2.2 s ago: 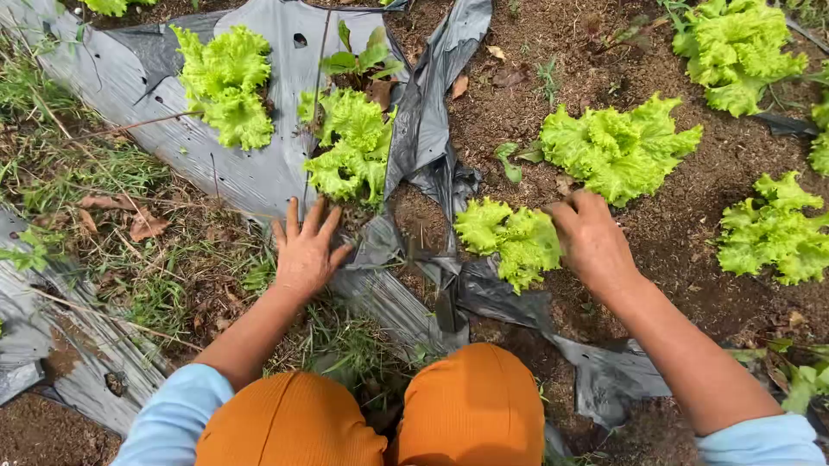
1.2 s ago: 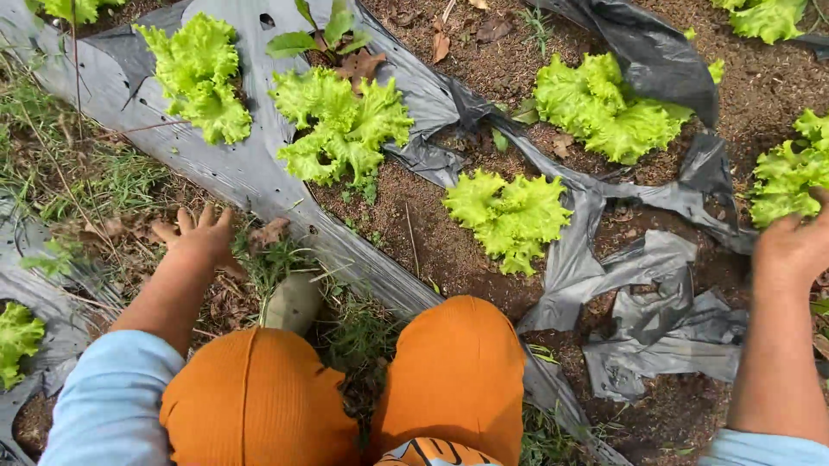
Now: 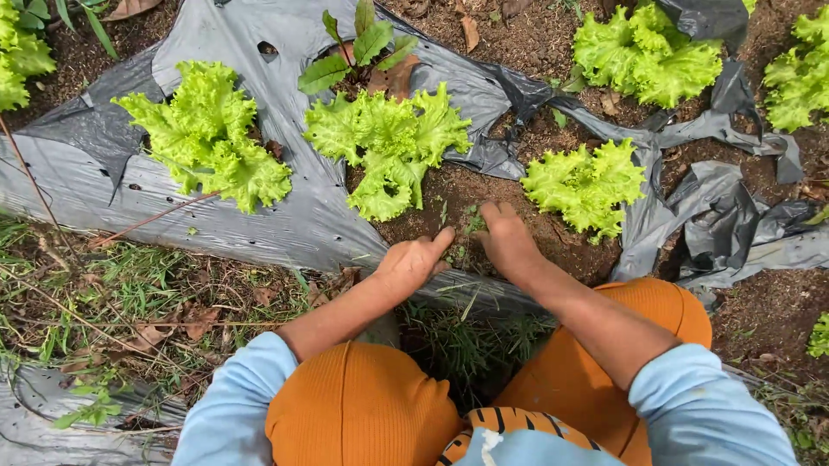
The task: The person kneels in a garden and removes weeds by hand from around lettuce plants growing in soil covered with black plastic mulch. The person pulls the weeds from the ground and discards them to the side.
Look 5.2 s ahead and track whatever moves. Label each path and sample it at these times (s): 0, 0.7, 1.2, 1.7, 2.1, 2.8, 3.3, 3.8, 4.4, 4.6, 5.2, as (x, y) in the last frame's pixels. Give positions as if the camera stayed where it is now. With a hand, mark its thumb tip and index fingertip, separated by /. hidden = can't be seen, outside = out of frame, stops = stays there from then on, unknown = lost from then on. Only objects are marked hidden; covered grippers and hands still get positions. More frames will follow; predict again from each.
small round-leaved weed sprig: (473, 223) (588, 181) (586, 186) (585, 196) (615, 159) (621, 155) hidden hidden hidden hidden hidden
wisp of thin grass stalks: hidden (496, 252) (449, 286) (466, 303) (477, 226) (477, 273) (293, 336) hidden hidden hidden hidden
left hand: (444, 266)/(449, 236) (462, 222)/(453, 220) (457, 286)/(465, 277) (504, 310)/(511, 305) (467, 211)/(474, 203) (499, 273)/(504, 273) (293, 352)/(308, 326) (518, 166)/(514, 153) (521, 143)/(520, 128) stops
right hand: (474, 237)/(481, 217) (576, 193)/(571, 178) (576, 200)/(572, 189) (570, 212)/(582, 203) (602, 172)/(611, 162) (617, 167)/(606, 155) (562, 150)/(546, 140) (590, 43)/(587, 26) (557, 8)/outside (553, 7)/outside (543, 12)/outside

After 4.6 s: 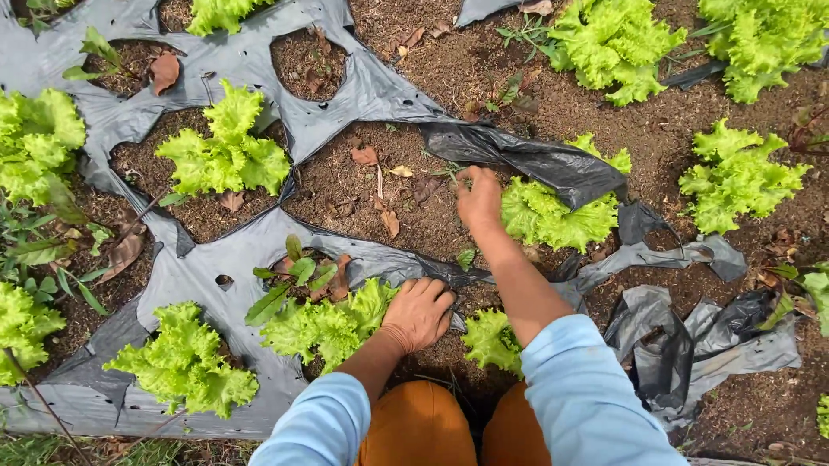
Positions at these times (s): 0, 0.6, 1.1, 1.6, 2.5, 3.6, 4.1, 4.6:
handful of dry leaves: (386, 189) (386, 189) (386, 189) (386, 189) (386, 189) (369, 159) (360, 172) (426, 303)
left hand: (451, 315)/(450, 300) (454, 311)/(453, 297) (456, 316)/(452, 302) (456, 310)/(451, 298) (448, 311)/(448, 297) (237, 298)/(246, 279) (265, 278)/(269, 281) (273, 267)/(274, 268)
right hand: (459, 189)/(455, 182) (455, 187)/(456, 178) (458, 190)/(458, 179) (456, 181)/(466, 161) (379, 125)/(379, 119) (329, 221)/(341, 170) (351, 194)/(332, 175) (402, 294)/(411, 282)

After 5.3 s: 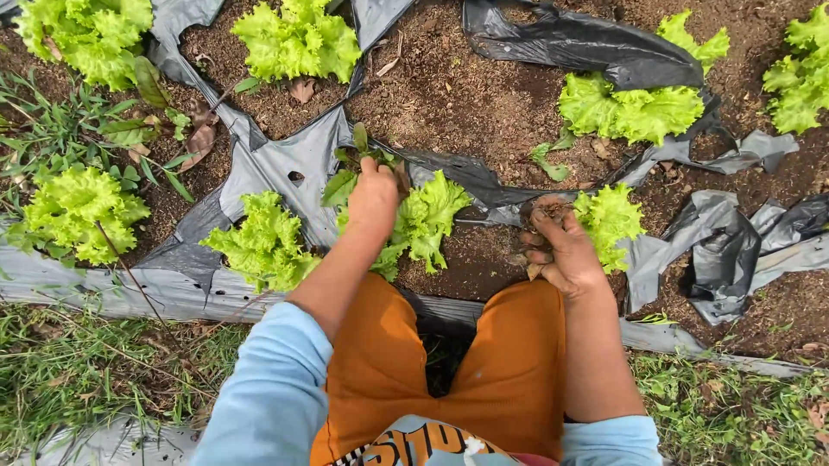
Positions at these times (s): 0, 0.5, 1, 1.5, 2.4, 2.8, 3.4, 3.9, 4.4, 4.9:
handful of dry leaves: (544, 227) (522, 234) (472, 270) (497, 260) hidden hidden hidden hidden hidden hidden
lobed brown dry leaf: (400, 176) (384, 158) (420, 221) (450, 274) hidden hidden hidden hidden hidden hidden
left hand: (390, 189)/(384, 184) (374, 162)/(366, 155) (415, 178)/(413, 185) (443, 282)/(446, 280) (211, 397)/(201, 383) (201, 267)/(202, 266) (280, 314)/(259, 297) outside/(266, 409) (300, 454)/(290, 431) (302, 462)/(295, 457)
right hand: (532, 217)/(544, 216) (516, 223)/(527, 210) (450, 277)/(465, 273) (495, 241)/(501, 244) (236, 393)/(226, 378) (395, 279)/(389, 272) (387, 175)/(397, 161) (284, 296)/(257, 266) (494, 193)/(498, 177) (515, 206)/(516, 194)

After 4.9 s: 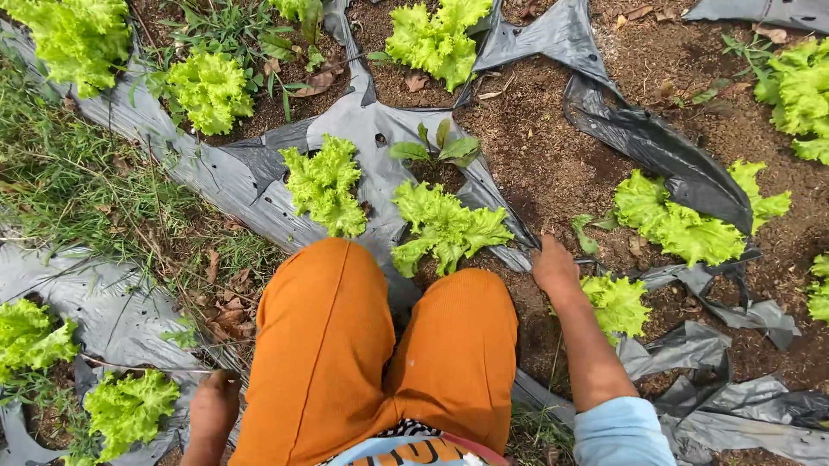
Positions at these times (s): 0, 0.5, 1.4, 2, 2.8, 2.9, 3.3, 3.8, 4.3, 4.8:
long curled brown dry leaf: (315, 84) (315, 84) (199, 141) (62, 222) stops
small grass tuft: hidden hidden hidden (118, 131) (140, 140) (140, 135) (124, 158) hidden hidden hidden
left hand: (244, 378)/(240, 371) (202, 177)/(200, 158) (180, 30)/(195, 18) (95, 186)/(93, 178) (178, 152)/(174, 160) (172, 148)/(176, 156) (136, 187)/(146, 191) (121, 146)/(127, 137) (182, 104)/(179, 106) (126, 37)/(129, 38)
right hand: (534, 254)/(540, 247) (388, 153)/(387, 135) (210, 135)/(211, 133) (133, 142)/(143, 134) (172, 131)/(184, 134) (160, 137)/(170, 139) (146, 202)/(148, 202) (200, 170)/(210, 165) (241, 152)/(235, 145) (242, 154)/(235, 143)

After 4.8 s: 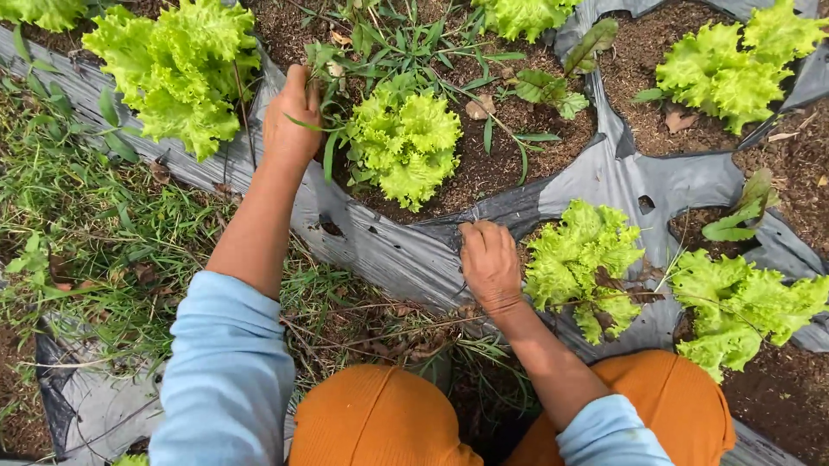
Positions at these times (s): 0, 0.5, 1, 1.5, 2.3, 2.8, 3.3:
small leafy weed: (339, 136) (356, 135) (207, 192) hidden hidden hidden hidden
left hand: (310, 85)/(308, 84) (367, 147)/(363, 150) (246, 199)/(248, 191) (316, 135)/(319, 129) (364, 105)/(372, 104) (330, 99)/(331, 100) (337, 111)/(347, 101)
right hand: (470, 239)/(464, 226) (470, 240)/(464, 229) (469, 240)/(464, 230) (468, 238)/(462, 229) (466, 242)/(461, 229) (460, 225)/(468, 211) (549, 404)/(546, 394)

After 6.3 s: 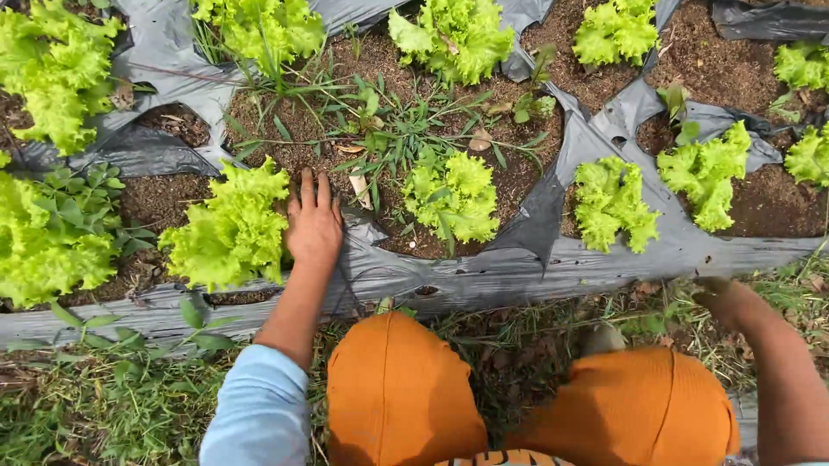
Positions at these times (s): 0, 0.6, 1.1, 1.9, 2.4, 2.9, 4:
large grassy weed clump: (404, 132) (404, 132) (404, 123) (405, 130) (363, 92) (162, 272) hidden
left hand: (338, 202)/(321, 173) (322, 171)/(325, 181) (408, 151)/(406, 118) (409, 148)/(390, 150) (384, 84)/(359, 92) (188, 289)/(151, 339) (336, 176)/(326, 157)
right hand: (690, 296)/(692, 281) (525, 154)/(514, 159) (428, 131)/(412, 106) (482, 137)/(472, 122) (471, 120)/(450, 103) (449, 139)/(445, 138) (427, 106)/(411, 102)

